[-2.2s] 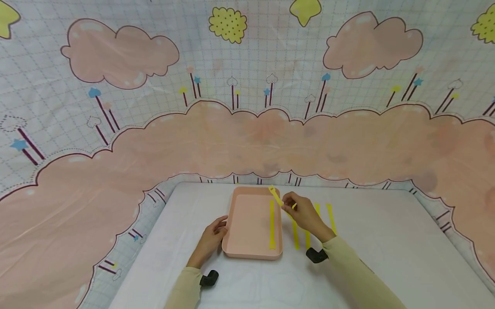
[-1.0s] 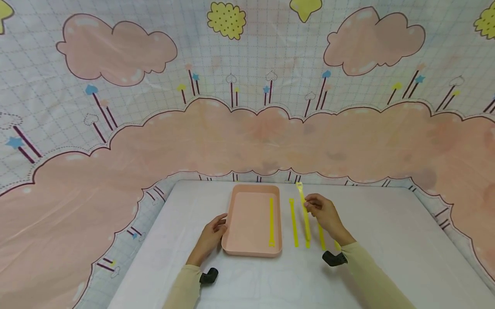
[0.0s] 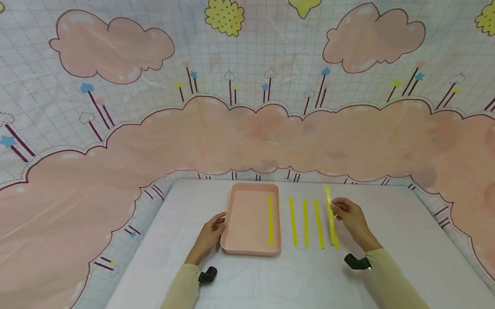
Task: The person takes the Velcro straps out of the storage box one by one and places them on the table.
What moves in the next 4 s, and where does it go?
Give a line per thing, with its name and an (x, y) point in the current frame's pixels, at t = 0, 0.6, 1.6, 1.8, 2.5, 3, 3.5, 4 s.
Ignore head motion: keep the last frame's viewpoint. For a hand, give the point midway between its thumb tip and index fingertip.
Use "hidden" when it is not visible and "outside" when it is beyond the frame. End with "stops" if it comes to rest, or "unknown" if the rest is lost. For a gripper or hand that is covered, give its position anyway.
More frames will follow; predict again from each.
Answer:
yellow Velcro strap: (330, 215) (342, 218) (346, 222) stops
right hand: (326, 203) (338, 205) (341, 210) (339, 210) (338, 209) (330, 208) (313, 210) (295, 213)

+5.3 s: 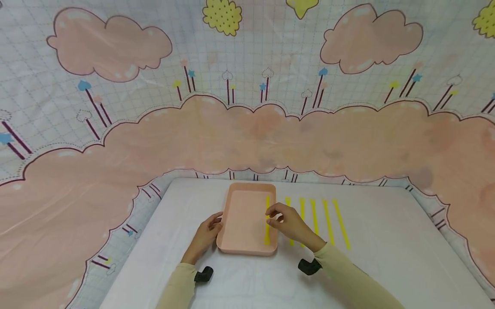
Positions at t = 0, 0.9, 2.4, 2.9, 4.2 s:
yellow Velcro strap: (268, 220) (268, 220) (264, 221) (263, 222) (256, 226)
right hand: (261, 218) (258, 222) (254, 221) stops

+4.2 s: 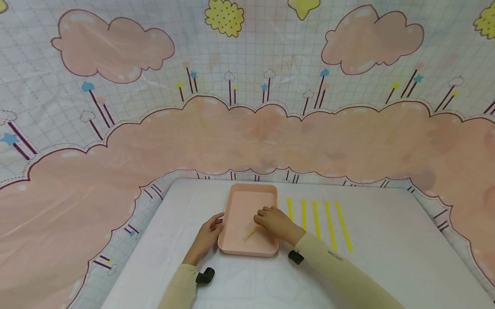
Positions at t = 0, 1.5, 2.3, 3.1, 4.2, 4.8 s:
yellow Velcro strap: (258, 226) (269, 212) (286, 215) (303, 214) (330, 217) (343, 219)
right hand: (254, 223) (261, 213) (278, 207) (297, 204) (325, 203) (337, 206)

